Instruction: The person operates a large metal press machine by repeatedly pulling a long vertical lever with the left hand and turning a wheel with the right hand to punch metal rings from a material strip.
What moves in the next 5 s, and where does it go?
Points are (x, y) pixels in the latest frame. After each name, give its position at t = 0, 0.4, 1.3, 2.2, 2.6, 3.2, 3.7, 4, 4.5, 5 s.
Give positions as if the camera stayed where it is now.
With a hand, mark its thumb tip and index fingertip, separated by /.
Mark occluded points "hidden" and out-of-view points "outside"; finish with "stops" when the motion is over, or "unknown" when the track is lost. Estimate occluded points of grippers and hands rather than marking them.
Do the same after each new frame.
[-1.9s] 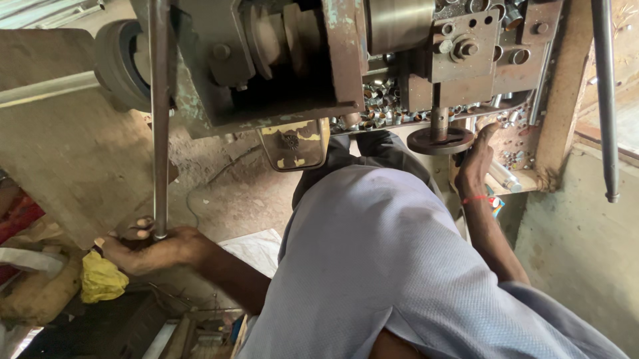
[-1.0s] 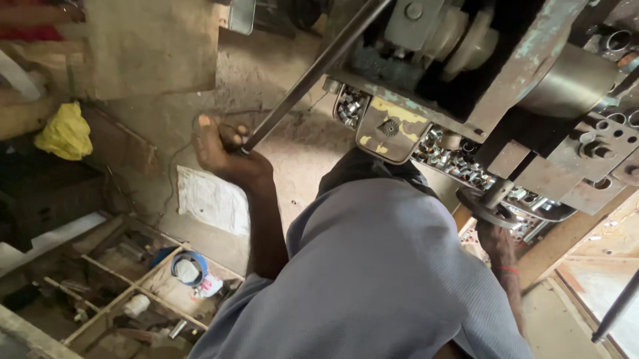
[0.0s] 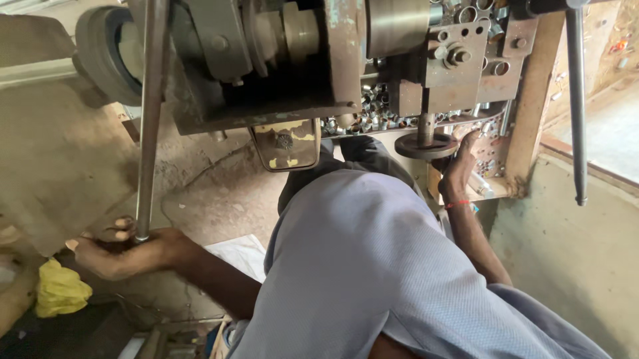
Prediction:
long steel lever with knob end: (150, 115) (148, 108) (157, 104) (145, 100) (143, 99) (143, 104) (158, 109) (146, 104) stops
left hand: (119, 220)/(80, 247) (123, 218)/(89, 242) (142, 220)/(111, 239) (77, 244)/(107, 236) (93, 243)/(83, 227) (101, 230)/(76, 226) (143, 222)/(112, 242) (110, 242)/(80, 238) (79, 246)/(82, 223) (80, 250)/(74, 225)
right hand: (480, 127)/(439, 130) (485, 128)/(444, 143) (409, 139)/(392, 135) (480, 133)/(440, 138) (479, 130)/(445, 155) (404, 151)/(399, 154) (412, 139)/(397, 133) (405, 157)/(397, 164) (453, 141)/(427, 146) (485, 126)/(443, 143)

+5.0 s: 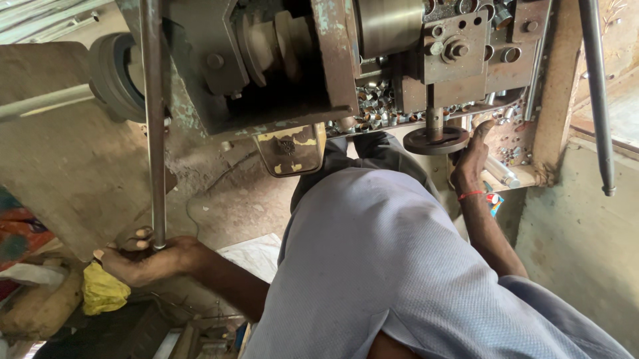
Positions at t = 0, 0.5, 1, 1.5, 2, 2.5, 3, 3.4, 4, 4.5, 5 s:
left hand: (108, 263)/(101, 240) (119, 257)/(95, 258) (156, 235)/(128, 257) (105, 264)/(101, 241) (105, 262)/(108, 239) (107, 259)/(104, 239) (122, 255)/(97, 248) (114, 262)/(99, 259) (102, 264)/(113, 242) (107, 267)/(99, 241) (130, 256)/(103, 255)
right hand: (500, 114)/(455, 135) (438, 139)/(431, 137) (420, 135)/(409, 127) (423, 142)/(422, 143) (494, 119)/(450, 130) (438, 139)/(427, 155) (418, 161)/(407, 162) (412, 150)/(402, 141) (453, 135)/(427, 143) (492, 118)/(448, 129) (401, 148)/(398, 140)

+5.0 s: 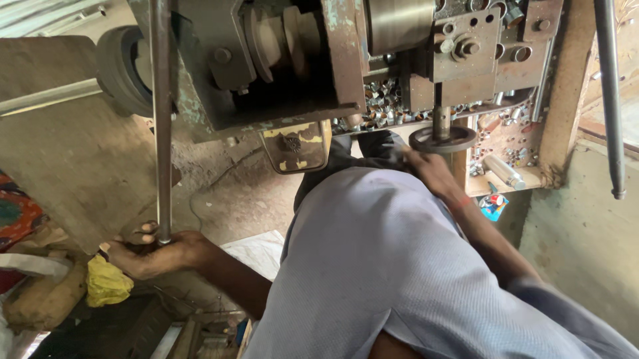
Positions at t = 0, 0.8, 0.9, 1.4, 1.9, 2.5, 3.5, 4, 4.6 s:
left hand: (136, 250)/(110, 248) (107, 254)/(104, 234) (113, 253)/(101, 243) (112, 259)/(104, 235) (112, 257)/(107, 234) (115, 256)/(105, 234) (156, 227)/(127, 250) (129, 242)/(105, 249) (121, 252)/(112, 234)
right hand: (408, 147)/(405, 139) (418, 151)/(407, 150) (424, 157)/(412, 159) (470, 131)/(446, 134) (508, 116)/(462, 133) (453, 150)/(439, 149) (406, 143)/(400, 137) (424, 142)/(425, 136) (491, 133)/(455, 139)

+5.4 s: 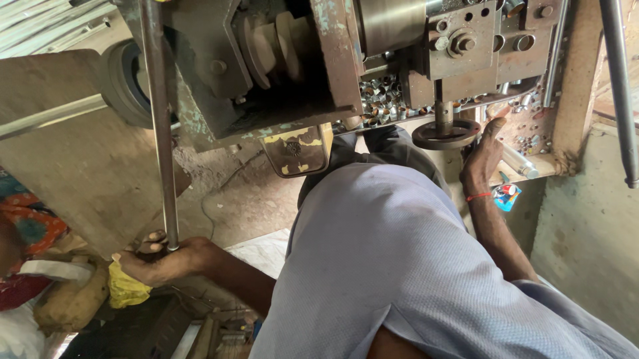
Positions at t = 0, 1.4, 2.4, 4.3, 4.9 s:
long steel lever with knob end: (162, 127) (164, 121) (214, 144) (236, 159) (233, 153)
left hand: (124, 265)/(122, 243) (116, 251)/(140, 246) (236, 218)/(231, 214) (253, 208)/(237, 191) (252, 205)/(238, 192)
right hand: (507, 116)/(471, 146) (448, 136)/(438, 140) (449, 129)/(451, 120) outside outside

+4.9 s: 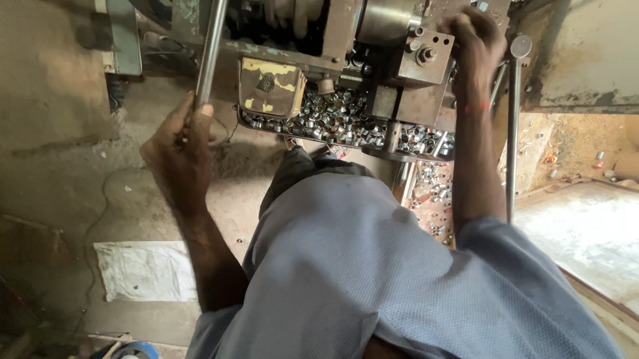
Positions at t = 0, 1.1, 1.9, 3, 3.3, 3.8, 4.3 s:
long steel lever with knob end: (212, 50) (209, 18) (206, 36) (166, 35) (152, 35) (141, 22) (131, 27)
left hand: (203, 108)/(193, 95) (217, 110)/(239, 54) (195, 150)/(199, 137) (33, 144)/(51, 129) (16, 148)/(33, 133) (47, 117)/(6, 109) (2, 125)/outside
right hand: (458, 10)/outside (361, 207)/(365, 207) (352, 138)/(362, 140) (351, 142)/(358, 146) (353, 141)/(359, 149) (350, 141)/(356, 142) (340, 153)/(339, 167)

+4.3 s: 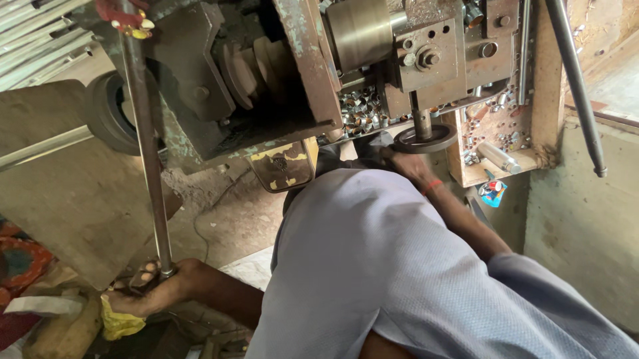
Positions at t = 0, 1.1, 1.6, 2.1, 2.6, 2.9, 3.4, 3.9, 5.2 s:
left hand: (124, 293)/(115, 283) (116, 303)/(113, 281) (127, 295)/(111, 284) (114, 303)/(119, 278) (133, 289)/(115, 285) (119, 298)/(113, 279) (129, 301)/(121, 281) (126, 296)/(114, 281) (118, 299)/(116, 277)
right hand: (377, 149)/(382, 159) (476, 125)/(447, 150) (480, 121)/(452, 156) (482, 116)/(450, 151) (482, 113)/(449, 145) (394, 145)/(404, 153) (405, 148)/(399, 144) (419, 150)/(413, 143) (483, 111)/(454, 147)

